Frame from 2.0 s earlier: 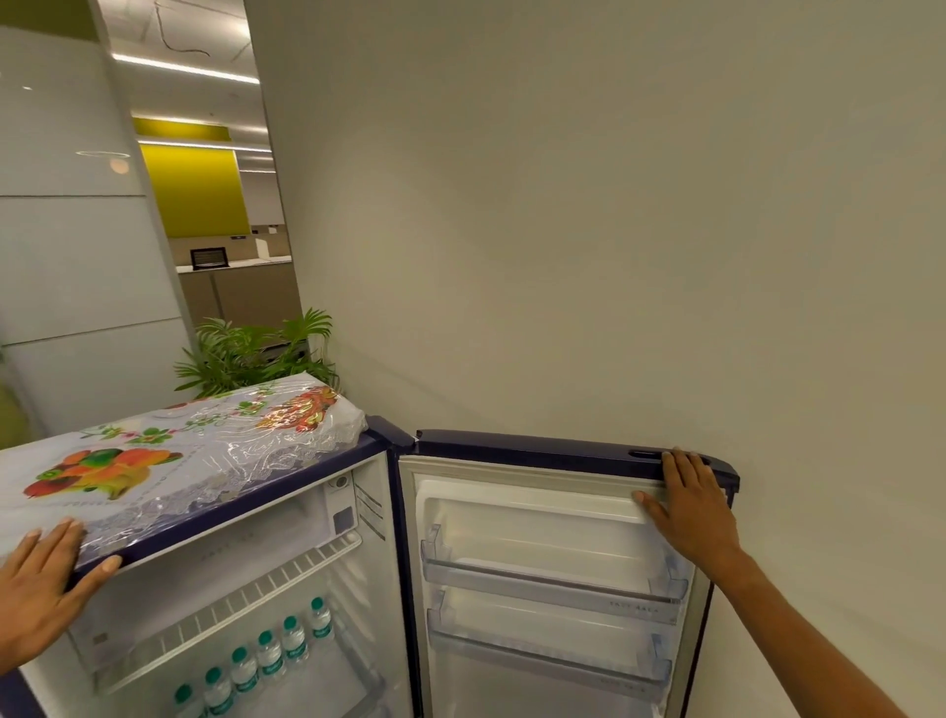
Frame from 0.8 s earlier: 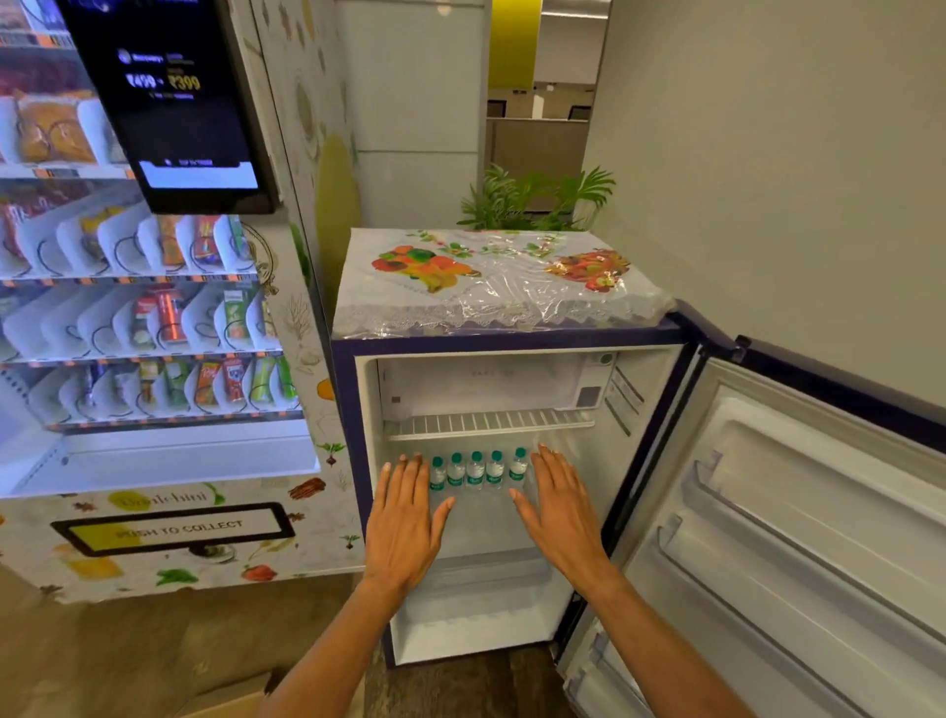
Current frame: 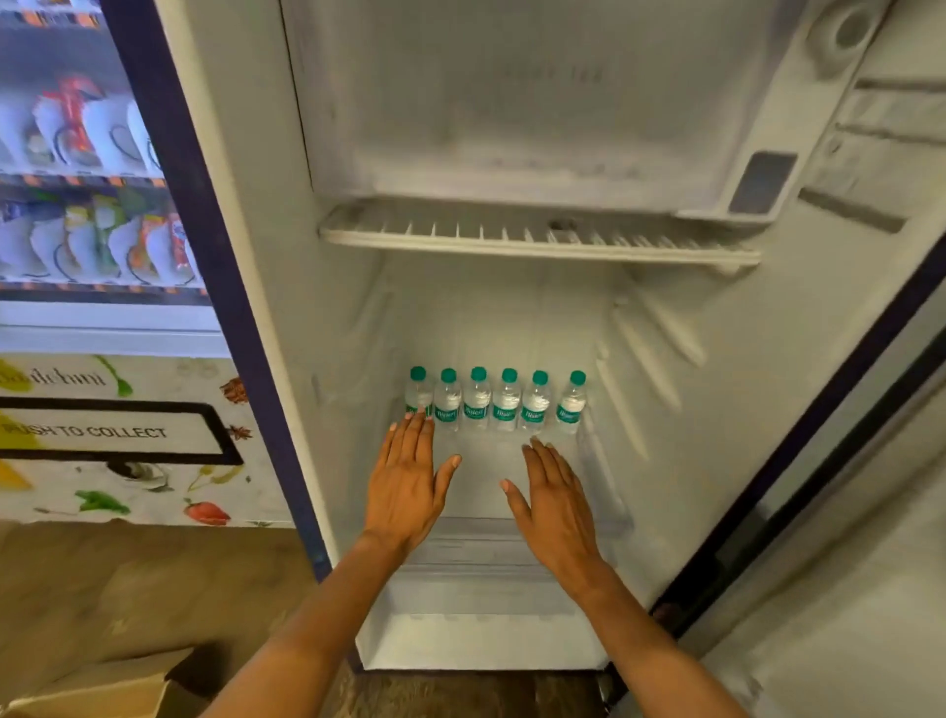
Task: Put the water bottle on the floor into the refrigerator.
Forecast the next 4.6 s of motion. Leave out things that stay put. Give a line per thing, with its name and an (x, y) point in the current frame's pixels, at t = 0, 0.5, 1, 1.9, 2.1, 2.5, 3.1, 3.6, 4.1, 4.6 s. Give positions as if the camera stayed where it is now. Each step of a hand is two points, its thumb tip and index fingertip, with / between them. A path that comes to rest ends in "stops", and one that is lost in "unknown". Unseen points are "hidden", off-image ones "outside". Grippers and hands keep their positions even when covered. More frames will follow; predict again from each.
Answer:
small water bottle with teal cap: (418, 395) (418, 395) (418, 395) (418, 395) (418, 395) (418, 395) (419, 404) (419, 413) (416, 443) (403, 497)
small water bottle with teal cap: (448, 400) (448, 400) (448, 400) (448, 400) (448, 400) (448, 400) (448, 400) (447, 407) (449, 437) (440, 480)
left hand: (455, 456)/(426, 422) (450, 478)/(422, 447) (437, 441)/(417, 408) (360, 420)/(365, 396) (362, 426)/(367, 397) (368, 431)/(369, 399) (413, 404)/(423, 383) (420, 386)/(417, 373) (422, 413)/(411, 398) (410, 462)/(408, 443)
right hand: (506, 479)/(526, 450) (477, 500)/(498, 463) (451, 467)/(467, 435) (430, 437)/(443, 412) (445, 461)/(459, 435) (451, 480)/(469, 454) (449, 436)/(461, 416) (439, 388)/(447, 374) (439, 418)/(452, 407) (430, 468)/(441, 454)

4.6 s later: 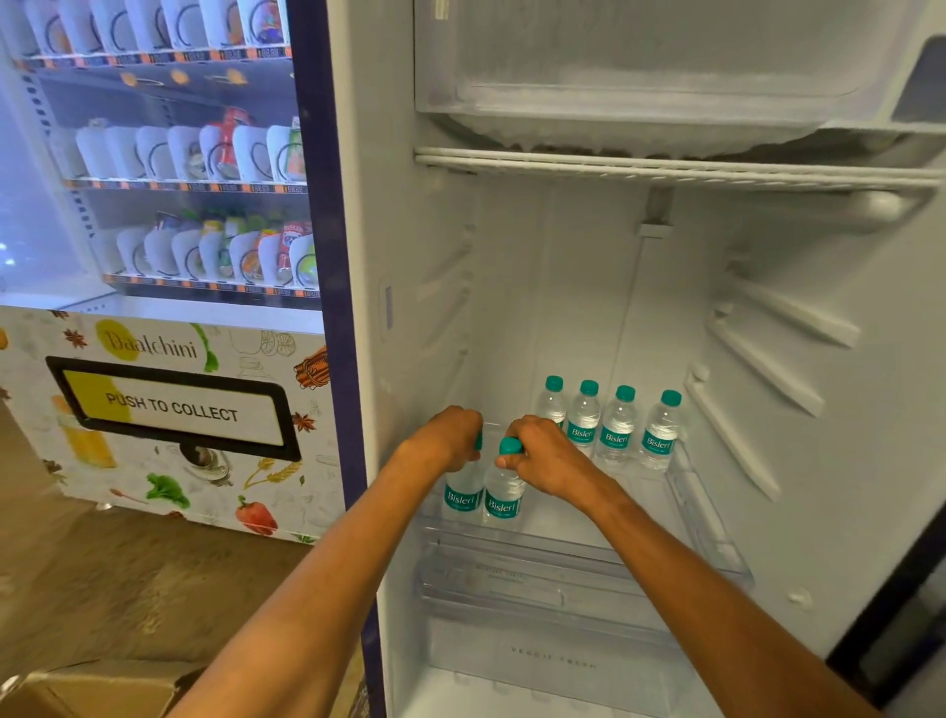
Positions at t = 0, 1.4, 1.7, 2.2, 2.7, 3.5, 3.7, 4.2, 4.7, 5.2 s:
small water bottle with teal cap: (551, 403) (553, 415) (552, 421) (557, 463) (544, 505) (553, 491) stops
small water bottle with teal cap: (582, 419) (580, 428) (580, 432) (590, 464) (583, 502) stops
small water bottle with teal cap: (618, 425) (618, 425) (618, 425) (618, 425) (618, 425) (624, 423) (621, 428) (621, 434) (633, 469) (632, 514)
small water bottle with teal cap: (661, 431) (661, 431) (661, 431) (661, 431) (661, 431) (662, 432) (659, 436) (657, 441) (674, 465) (675, 516)
left hand: (474, 452)/(473, 435) (560, 391)/(559, 374) (563, 402)/(560, 382) (573, 429)/(558, 412) (561, 465)/(550, 440) (628, 396)/(622, 373) (636, 402)/(630, 381) (636, 413)/(633, 393) (650, 438)/(637, 418) (643, 479)/(634, 457)
right hand: (496, 460)/(509, 448) (579, 393)/(584, 381) (582, 401)/(586, 389) (589, 432)/(595, 416) (576, 476)/(583, 457) (662, 399)/(677, 385) (662, 400)/(674, 391) (658, 405)/(667, 398) (678, 432)/(685, 417) (680, 485)/(680, 458)

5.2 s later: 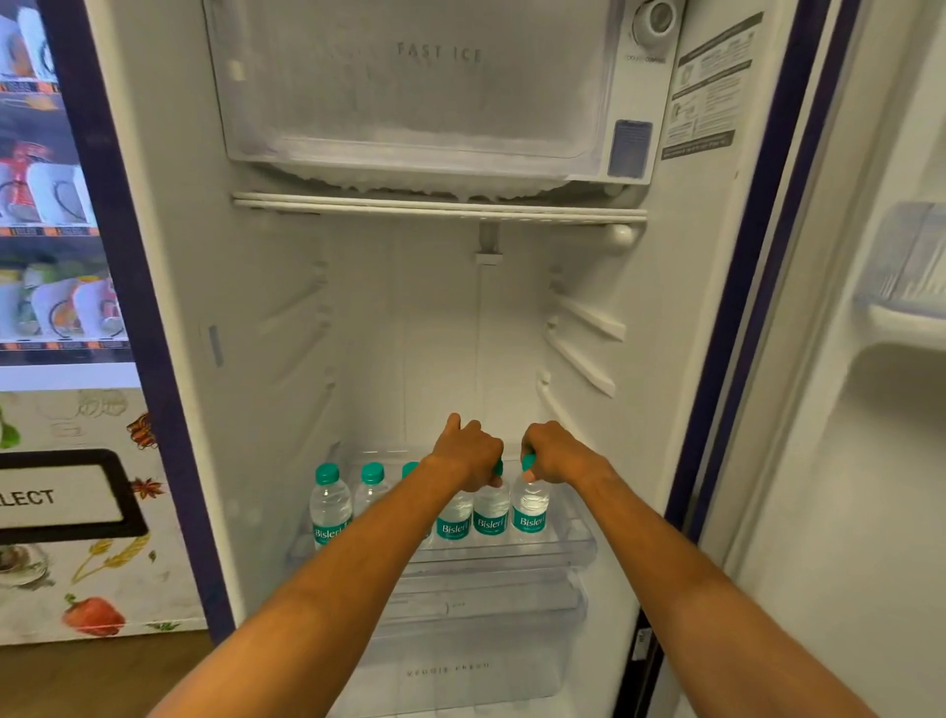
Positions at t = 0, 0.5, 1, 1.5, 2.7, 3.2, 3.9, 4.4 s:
left hand: (497, 475)/(490, 457) (500, 480)/(495, 461) (504, 477)/(493, 463) (505, 444)/(480, 405) outside outside outside outside
right hand: (527, 474)/(527, 451) (542, 477)/(539, 455) (540, 478)/(538, 455) (508, 444)/(522, 414) outside outside outside outside

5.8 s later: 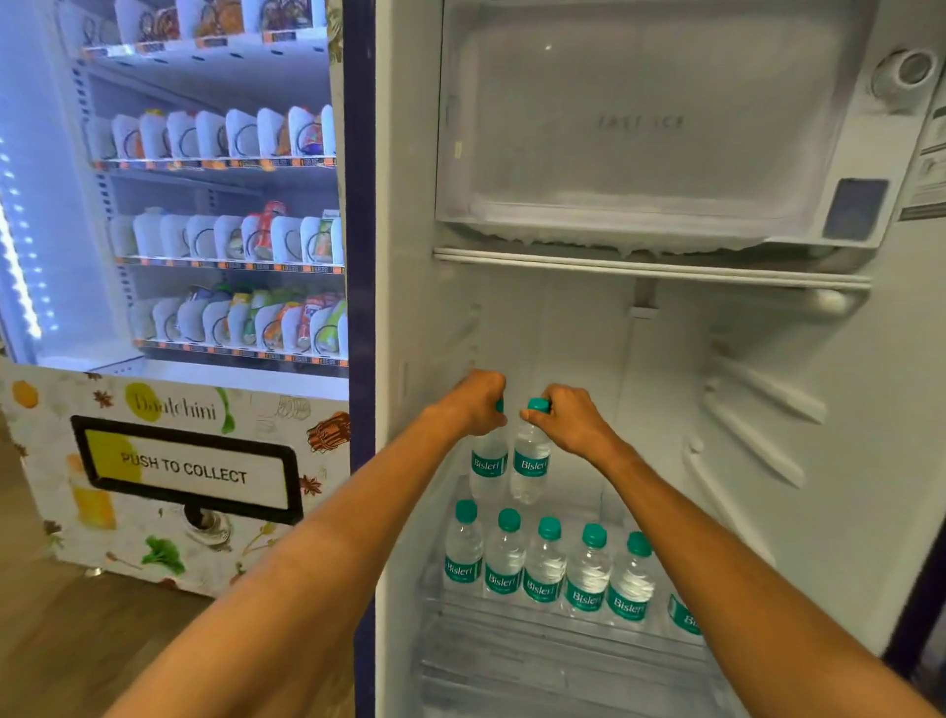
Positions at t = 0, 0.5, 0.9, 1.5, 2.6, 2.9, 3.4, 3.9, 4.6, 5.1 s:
small water bottle with teal cap: (489, 452) (480, 499) (484, 513) (485, 515) (486, 502) stops
small water bottle with teal cap: (531, 452) (513, 494) (520, 504) stops
small water bottle with teal cap: outside outside outside outside outside outside outside outside outside (471, 489)
small water bottle with teal cap: outside outside outside outside outside outside outside outside (345, 677) (568, 481)
left hand: (502, 417)/(496, 403) (489, 475)/(486, 458) (493, 499)/(490, 478) (492, 504)/(490, 483) (336, 677)/(351, 632) outside outside outside (255, 660)/(269, 627) (490, 418)/(489, 405)
right hand: (523, 411)/(542, 412) (500, 474)/(525, 478) (504, 497)/(532, 499) (502, 498)/(530, 504) (412, 654)/(428, 635) outside outside outside (334, 631)/(352, 625) (542, 419)/(582, 424)

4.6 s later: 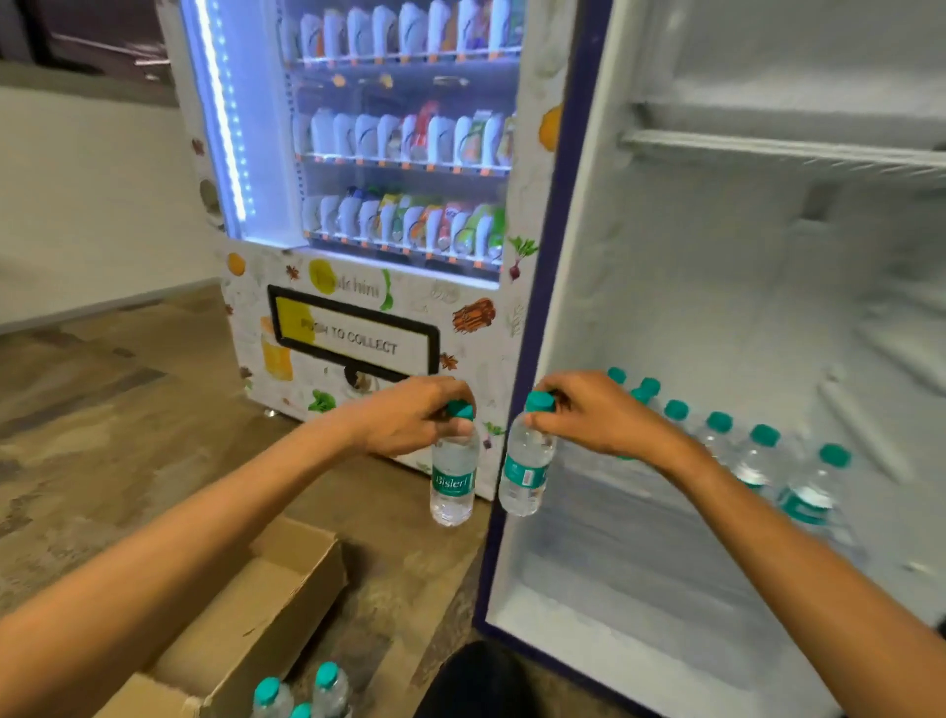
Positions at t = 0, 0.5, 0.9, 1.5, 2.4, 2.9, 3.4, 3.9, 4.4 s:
small water bottle with teal cap: (454, 468) (660, 329) (673, 292) (626, 350) (623, 364) stops
small water bottle with teal cap: (528, 457) (740, 345) (735, 307) (670, 352) (654, 372) stops
left hand: (472, 427)/(477, 413) (674, 279)/(669, 272) (687, 258)/(683, 245) (630, 332)/(630, 325) (622, 368)/(619, 359) (677, 331)/(647, 317) (662, 394)/(637, 350) (404, 507)/(395, 480) (303, 660)/(316, 634)
right hand: (527, 421)/(540, 420) (722, 286)/(759, 299) (722, 263)/(754, 274) (659, 326)/(688, 330) (631, 367)/(662, 370) (672, 342)/(692, 339) (658, 397)/(677, 372) (439, 539)/(454, 528) (343, 678)/(353, 655)

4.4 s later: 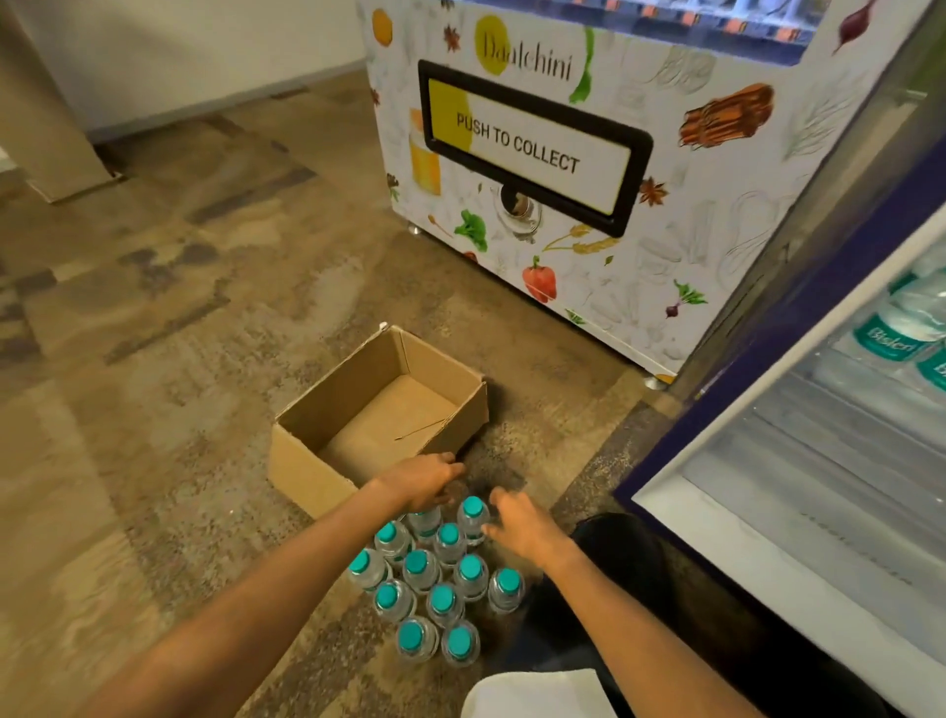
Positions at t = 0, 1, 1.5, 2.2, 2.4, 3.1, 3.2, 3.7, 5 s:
small water bottle with teal cap: (424, 517) (490, 431) (890, 348) outside outside outside outside outside outside
small water bottle with teal cap: (473, 520) (549, 449) outside outside outside outside outside outside outside
left hand: (447, 496)/(459, 475) (488, 417)/(501, 392) outside outside outside outside outside outside outside
right hand: (485, 524)/(493, 504) (553, 432)/(566, 420) outside outside outside outside outside outside outside

